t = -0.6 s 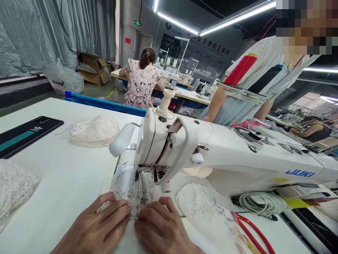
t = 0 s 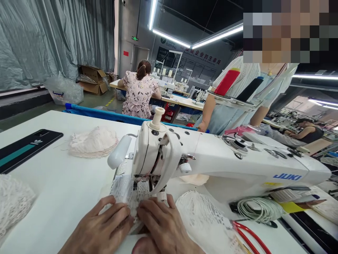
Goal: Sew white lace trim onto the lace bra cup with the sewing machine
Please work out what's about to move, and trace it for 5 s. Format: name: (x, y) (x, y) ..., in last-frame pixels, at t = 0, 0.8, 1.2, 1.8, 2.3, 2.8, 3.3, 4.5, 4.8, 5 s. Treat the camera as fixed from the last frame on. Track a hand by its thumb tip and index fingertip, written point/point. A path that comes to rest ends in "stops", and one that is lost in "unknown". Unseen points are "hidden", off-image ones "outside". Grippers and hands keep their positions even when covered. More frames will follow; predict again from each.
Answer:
white lace bra cup: (130, 196) (130, 184) (129, 184) (125, 175) (106, 248) outside hidden hidden hidden hidden
left hand: (126, 228)/(136, 220) (132, 214)/(133, 207) (127, 212)/(133, 207) (128, 202)/(130, 191) outside/(116, 251) outside unknown
right hand: outside/(138, 213) (135, 225)/(143, 201) (134, 226)/(141, 207) (134, 218)/(141, 194) (126, 248)/(139, 212) outside unknown

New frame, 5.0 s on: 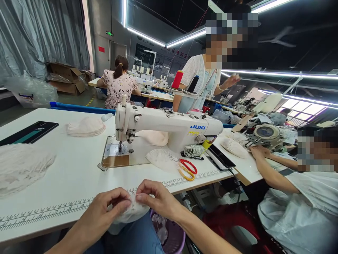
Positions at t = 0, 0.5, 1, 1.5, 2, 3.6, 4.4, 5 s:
white lace bra cup: (130, 210) (123, 228) (117, 239) (109, 234) (108, 165) (113, 145) (111, 148) (112, 143)
left hand: (131, 199)/(130, 206) (120, 214)/(112, 231) (117, 228)/(111, 229) (114, 224)/(111, 234) (116, 157)/(114, 157) (115, 157)/(119, 159) (108, 153)/(112, 163) (118, 153)/(118, 162)
right hand: (134, 198)/(138, 201) (132, 217)/(136, 215) (119, 247)/(122, 225) (108, 239)/(121, 226) (125, 158)/(121, 159) (123, 152)/(123, 157) (121, 159)/(121, 157) (123, 154)/(121, 158)

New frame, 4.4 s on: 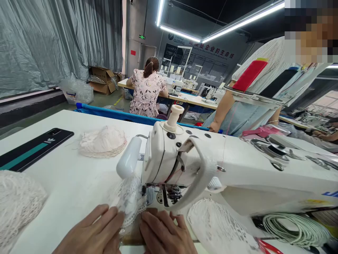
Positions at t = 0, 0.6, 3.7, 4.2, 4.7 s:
white lace bra cup: (127, 201) (129, 187) hidden hidden (140, 229)
left hand: (118, 225)/(124, 241) (138, 226)/(134, 228) unknown
right hand: outside/(142, 222) (147, 237)/(142, 226) unknown

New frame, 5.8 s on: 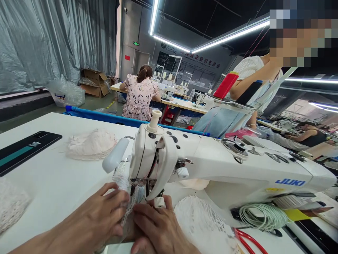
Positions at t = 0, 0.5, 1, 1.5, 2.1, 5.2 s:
white lace bra cup: (120, 205) (118, 189) (119, 187) (117, 183) (100, 226) hidden
left hand: (129, 222)/(121, 223) (137, 245)/(136, 213) (133, 222)/(135, 217) (130, 215)/(129, 203) (120, 196)/(103, 207) unknown
right hand: outside/(136, 219) (128, 252)/(135, 221) (143, 231)/(135, 218) (130, 253)/(133, 210) outside/(135, 212) outside

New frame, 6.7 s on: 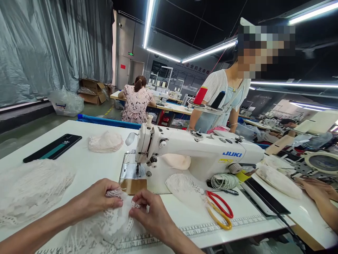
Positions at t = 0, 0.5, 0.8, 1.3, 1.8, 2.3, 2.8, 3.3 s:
white lace bra cup: (106, 224) (113, 191) (117, 180) (111, 180) (112, 177) (120, 162) (120, 164) (120, 166)
left hand: (123, 201)/(113, 202) (128, 179)/(124, 176) unknown
right hand: (130, 214)/(133, 205) (144, 186)/(137, 184) (139, 183)/(136, 185) (143, 185)/(140, 184) (144, 181)/(143, 186) (143, 174)/(140, 177) (141, 180)/(139, 181) (138, 186)/(138, 182)

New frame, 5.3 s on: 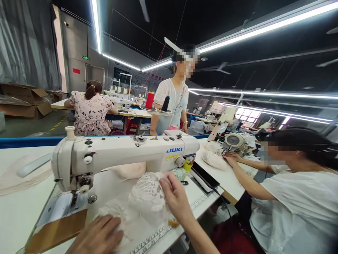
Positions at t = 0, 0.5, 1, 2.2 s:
white lace bra cup: (115, 219) outside hidden hidden
white lace trim piece: (148, 195) (88, 231) outside (68, 244)
left hand: (124, 238)/(128, 229) (85, 208)/(98, 204) (73, 234)/(79, 230) (45, 224)/(63, 227)
right hand: (162, 178)/(159, 184) (87, 249)/(84, 240) outside/(86, 219) (85, 212)/(86, 217)

